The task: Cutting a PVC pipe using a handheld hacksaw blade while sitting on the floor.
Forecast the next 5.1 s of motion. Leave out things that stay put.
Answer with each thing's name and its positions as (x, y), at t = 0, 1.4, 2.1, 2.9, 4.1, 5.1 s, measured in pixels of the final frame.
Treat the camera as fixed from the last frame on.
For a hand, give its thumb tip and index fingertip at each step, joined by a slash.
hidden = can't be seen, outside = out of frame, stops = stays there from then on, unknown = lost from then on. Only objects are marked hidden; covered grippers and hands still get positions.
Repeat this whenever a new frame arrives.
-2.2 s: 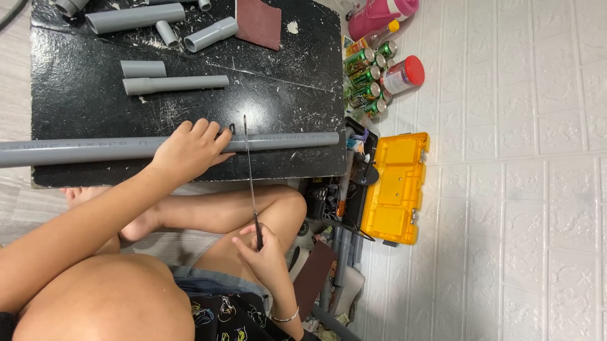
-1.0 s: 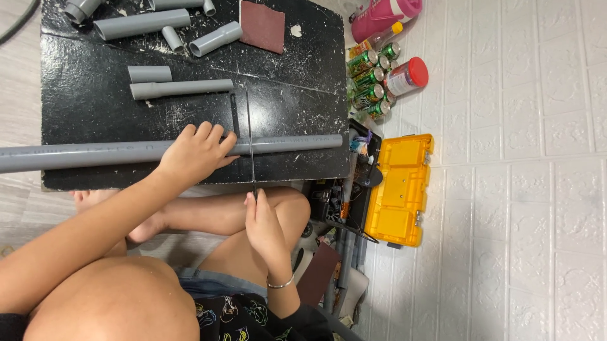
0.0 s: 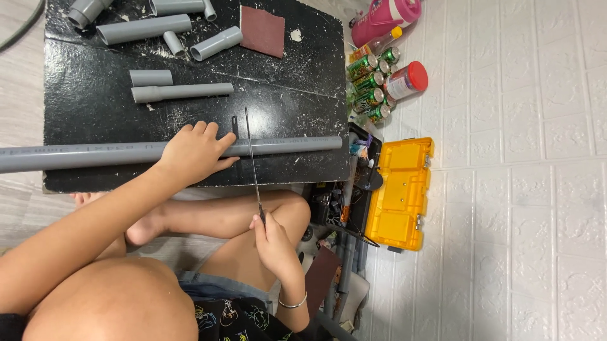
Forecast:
hacksaw blade: (254, 174) (254, 180) (251, 169) (250, 150) (249, 151) (250, 157)
right hand: (258, 219)/(253, 230) (264, 224)/(257, 229) (261, 213)/(254, 220) (258, 188)/(249, 191) (258, 186)/(255, 193) (257, 194)/(259, 200)

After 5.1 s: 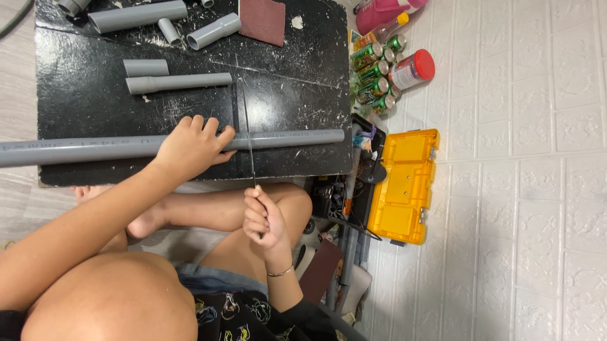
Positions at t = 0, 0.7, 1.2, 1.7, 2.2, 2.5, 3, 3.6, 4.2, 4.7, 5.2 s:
hacksaw blade: (251, 150) (255, 183) (250, 141) (253, 178) (251, 150) (250, 136) (252, 157) (252, 158) (252, 181) (252, 159) (251, 150)
right hand: (259, 188)/(260, 194) (261, 229)/(264, 236) (256, 178)/(257, 183) (253, 227)/(258, 233) (257, 187)/(259, 193) (256, 167)/(257, 172) (258, 198)/(259, 204) (259, 199)/(261, 204) (254, 227)/(259, 230) (258, 201)/(259, 202) (258, 189)/(259, 192)

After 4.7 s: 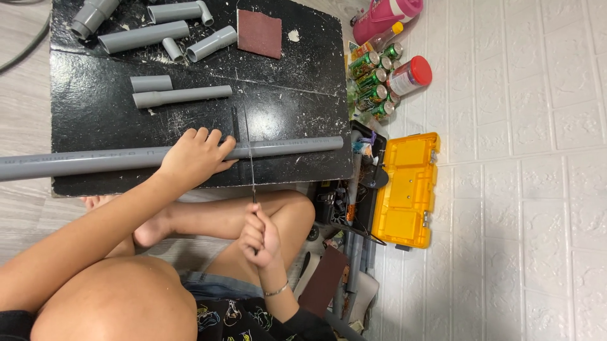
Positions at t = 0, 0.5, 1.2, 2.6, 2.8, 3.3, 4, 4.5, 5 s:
hacksaw blade: (252, 166) (251, 157) (254, 198) (257, 201) (254, 200) (249, 156) (253, 196) (252, 198) (249, 164)
right hand: (260, 207)/(261, 208) (258, 195)/(260, 198) (260, 241)/(264, 249) (266, 248)/(269, 253) (261, 242)/(267, 251) (257, 192)/(260, 196) (260, 241)/(263, 246) (257, 242)/(262, 247) (260, 200)/(265, 205)

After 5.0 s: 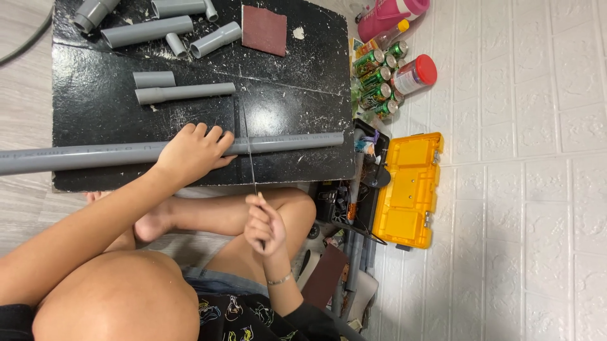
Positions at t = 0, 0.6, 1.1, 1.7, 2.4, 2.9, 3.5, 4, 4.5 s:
hacksaw blade: (251, 159) (257, 194) (255, 187) (251, 163) (255, 198) (254, 187) (250, 167) (255, 195) (251, 165)
right hand: (261, 196)/(266, 201) (261, 238)/(267, 245) (255, 220)/(249, 233) (246, 206)/(242, 213) (256, 248)/(252, 259) (255, 227)/(249, 239) (246, 208)/(240, 222) (254, 243)/(250, 254) (247, 203)/(241, 217)

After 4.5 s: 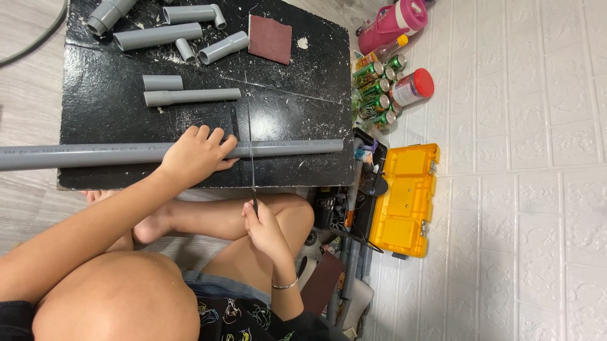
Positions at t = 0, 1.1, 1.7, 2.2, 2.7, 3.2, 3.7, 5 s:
hacksaw blade: (253, 167) (255, 182) (253, 184) (256, 198) (251, 164) (253, 188) (254, 200) (253, 191)
right hand: (248, 204)/(242, 218) (252, 225)/(247, 236) (247, 227)/(241, 241) (254, 240)/(256, 244) (250, 200)/(258, 198) (253, 230)/(252, 238) (253, 242)/(254, 254) (250, 230)/(247, 241)

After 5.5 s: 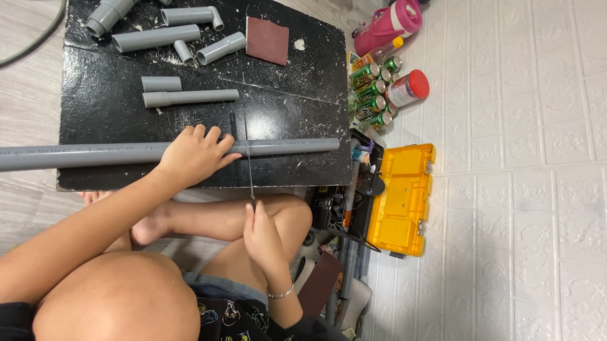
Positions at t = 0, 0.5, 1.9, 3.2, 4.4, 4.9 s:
hacksaw blade: (250, 169) (250, 185) (251, 173) (249, 200) (249, 193) (247, 186)
right hand: (247, 205)/(250, 207) (244, 221)/(243, 227) (250, 208)/(249, 218) (248, 230)/(262, 215) (242, 236)/(237, 227) (242, 222)/(236, 234)

